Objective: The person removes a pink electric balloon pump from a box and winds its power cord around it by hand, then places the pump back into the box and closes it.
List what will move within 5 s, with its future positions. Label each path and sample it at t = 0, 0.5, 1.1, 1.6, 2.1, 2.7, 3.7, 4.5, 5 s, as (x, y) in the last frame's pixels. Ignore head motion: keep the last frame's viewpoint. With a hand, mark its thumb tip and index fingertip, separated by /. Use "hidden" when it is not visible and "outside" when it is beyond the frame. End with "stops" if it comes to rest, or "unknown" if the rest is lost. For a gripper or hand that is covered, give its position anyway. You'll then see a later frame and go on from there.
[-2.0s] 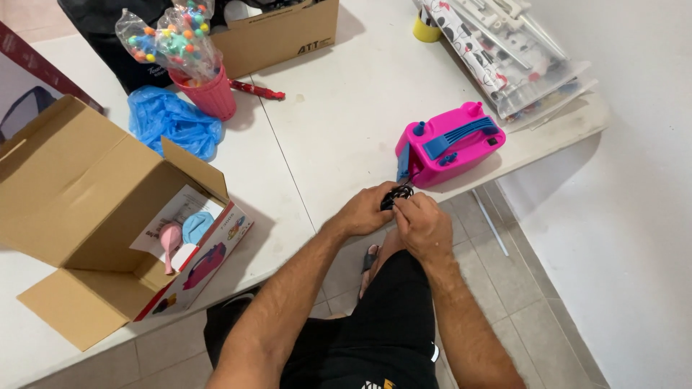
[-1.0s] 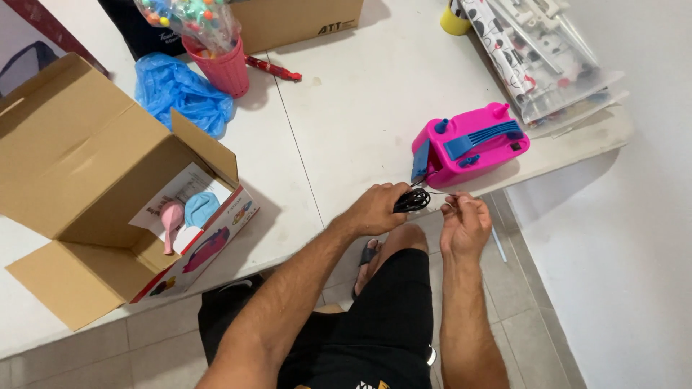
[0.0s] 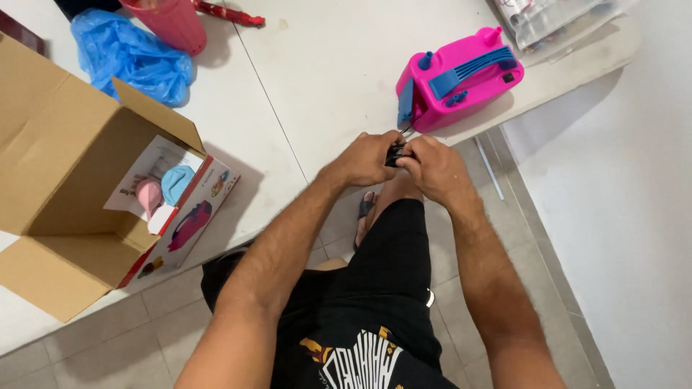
black power cord: (396, 153) (398, 152) (400, 151) (401, 150) (398, 140) (394, 138) (398, 140) (395, 145) (401, 146)
thin black twist tie: hidden hidden hidden (426, 183) (418, 168) (405, 153) (399, 157) hidden hidden
left hand: (393, 175)/(402, 147) (397, 170)/(401, 150) (399, 172)/(395, 155) (400, 169)/(399, 154) (400, 161)/(407, 135) (400, 163)/(410, 124) (399, 160)/(395, 151) (399, 164)/(397, 156) (392, 163)/(391, 158)
right hand: (397, 158)/(408, 153) (410, 147)/(415, 148) (423, 138)/(422, 142) (444, 154)/(427, 150) (440, 165)/(433, 163) (413, 150)/(411, 145) (401, 159)/(401, 154) (391, 161)/(397, 155) (390, 147)/(423, 127)

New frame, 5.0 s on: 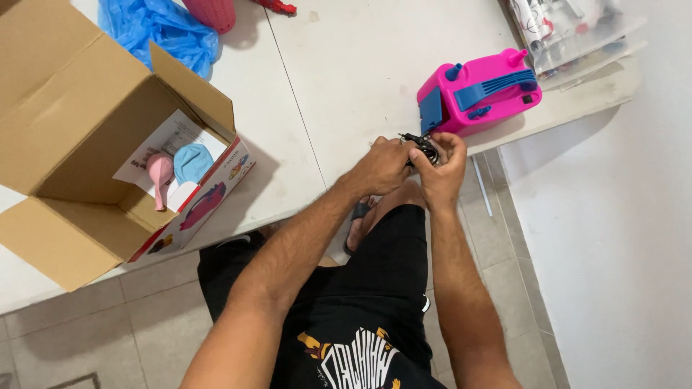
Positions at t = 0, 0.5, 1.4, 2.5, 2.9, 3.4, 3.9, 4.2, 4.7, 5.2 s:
black power cord: (423, 150) (421, 146) (418, 150) (411, 149) (409, 154) (411, 157) (410, 157) (411, 156) (413, 156) (418, 160)
left hand: (411, 166)/(411, 161) (412, 165)/(409, 162) (415, 167)/(412, 164) (396, 168)/(417, 143) (389, 147)/(416, 144) (406, 155)/(416, 147) (402, 148)/(416, 144) (406, 150)/(414, 145) (409, 158)/(414, 148) (412, 161)/(422, 147)
right hand: (412, 149)/(445, 134) (409, 142)/(418, 141) (409, 154)/(420, 138) (416, 141)/(423, 140) (412, 146)/(419, 140) (412, 147)/(417, 141) (414, 148)/(417, 143) (414, 149)/(418, 141) stops

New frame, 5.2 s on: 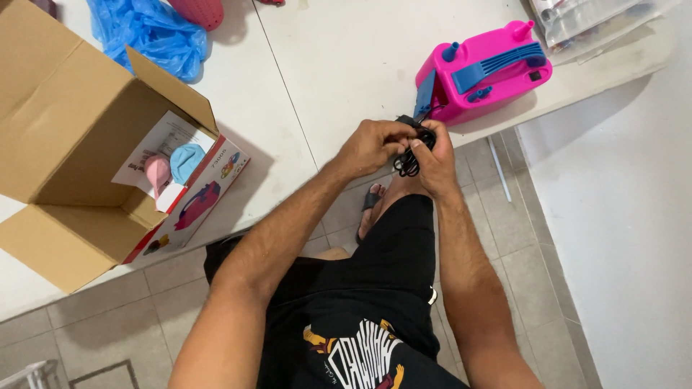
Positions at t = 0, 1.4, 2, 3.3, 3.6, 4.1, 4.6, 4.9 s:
pink electric balloon pump: (483, 72) (483, 72) (483, 72) (483, 72) (483, 72) (483, 72) (488, 78) (470, 80)
black power cord: (414, 149) (413, 143) (411, 150) (412, 147) (413, 152) (422, 149) (437, 151) (445, 150)
left hand: (407, 150)/(417, 135) (404, 145)/(397, 144) (402, 142)/(402, 147) (399, 144)/(397, 155) (405, 143)/(411, 140) (417, 141)/(405, 147) (432, 108)/(445, 52) (414, 107)/(411, 102)
right hand: (415, 140)/(420, 127) (398, 154)/(417, 131) (411, 147)/(417, 130) (407, 159)/(423, 130) (415, 153)/(421, 122) (413, 157)/(423, 128) (437, 157)/(448, 139) (442, 157)/(459, 137)

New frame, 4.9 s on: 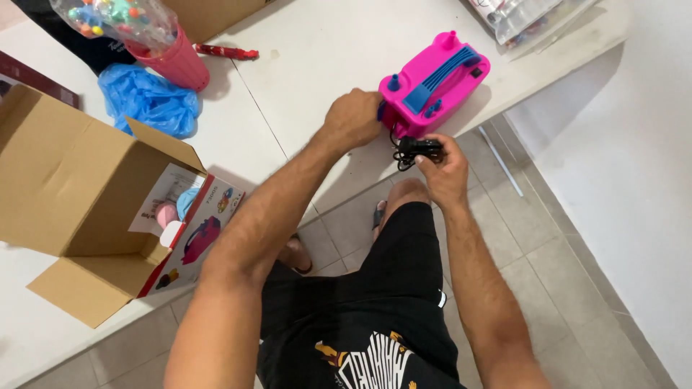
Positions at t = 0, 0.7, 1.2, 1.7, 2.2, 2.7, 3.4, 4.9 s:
pink electric balloon pump: (434, 85) (384, 85) (381, 82) (379, 81) (377, 80) (375, 80) (352, 81) (331, 133)
black power cord: (417, 151) (396, 139) (391, 142) (391, 138) (389, 132) (389, 129) hidden hidden
left hand: (381, 118)/(378, 114) (378, 159)/(375, 159) (374, 154)/(372, 153) (375, 153)/(372, 152) (372, 154)/(369, 149) (366, 153)/(363, 149) (339, 142)/(295, 100) (278, 244)/(267, 218)
right hand: (416, 158)/(428, 137) (397, 145)/(409, 140) (392, 134)/(397, 150) (388, 158)/(396, 145) (387, 140)/(393, 141) (385, 136)/(411, 132) (378, 113)/(392, 98) (367, 131)/(361, 121)

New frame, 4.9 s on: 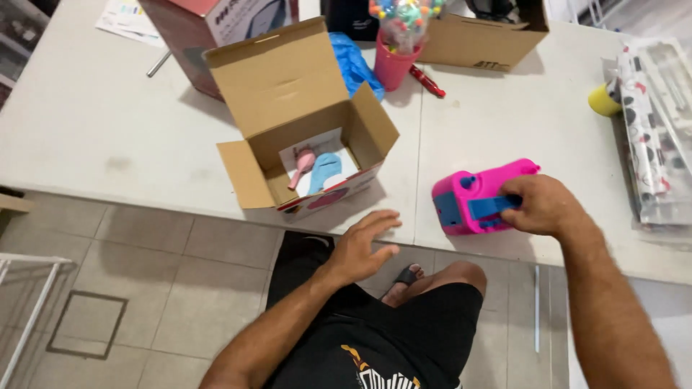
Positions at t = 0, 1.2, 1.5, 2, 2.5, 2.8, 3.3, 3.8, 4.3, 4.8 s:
pink electric balloon pump: (484, 198) (320, 158) (322, 161) (324, 165) (339, 181) (334, 190) (365, 174) (365, 174) (365, 174) hidden
balloon pump cardboard box: (311, 151) (345, 151) (343, 154) (355, 159) (368, 167) (363, 171) (362, 174) (373, 161) stops
left hand: (395, 249)/(401, 224) (304, 218)/(298, 198) (300, 204)/(287, 189) (286, 198)/(292, 168) (297, 199)/(301, 169) (297, 201)/(298, 170) (319, 227)/(293, 156) (350, 196)/(339, 164) (331, 182)/(310, 155) (326, 195)/(320, 162)
right hand: (509, 216)/(507, 204) (349, 159)/(338, 135) (347, 173)/(332, 144) (347, 169)/(336, 140) (339, 183)/(334, 164) (355, 198)/(348, 169) (415, 196)/(407, 179) (446, 157)/(440, 106) (403, 192)/(443, 131) (408, 204)/(436, 159)

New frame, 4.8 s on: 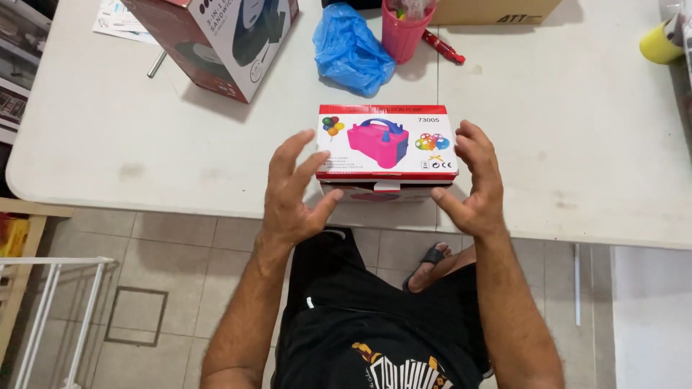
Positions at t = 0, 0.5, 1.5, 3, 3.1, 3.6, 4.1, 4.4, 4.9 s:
left hand: (339, 189)/(328, 155) (355, 182)/(350, 166) (383, 186)/(394, 141) (398, 191)/(411, 133) (400, 187)/(412, 132) (400, 183)/(412, 132) (393, 171)/(410, 134) (395, 172)/(410, 134) (398, 189)/(412, 132)
right hand: (430, 190)/(458, 138) (394, 217)/(405, 203) (390, 195)/(396, 191) (422, 187)/(434, 181) (442, 175)/(464, 169) (453, 166)/(449, 138) (404, 185)/(425, 153) stops

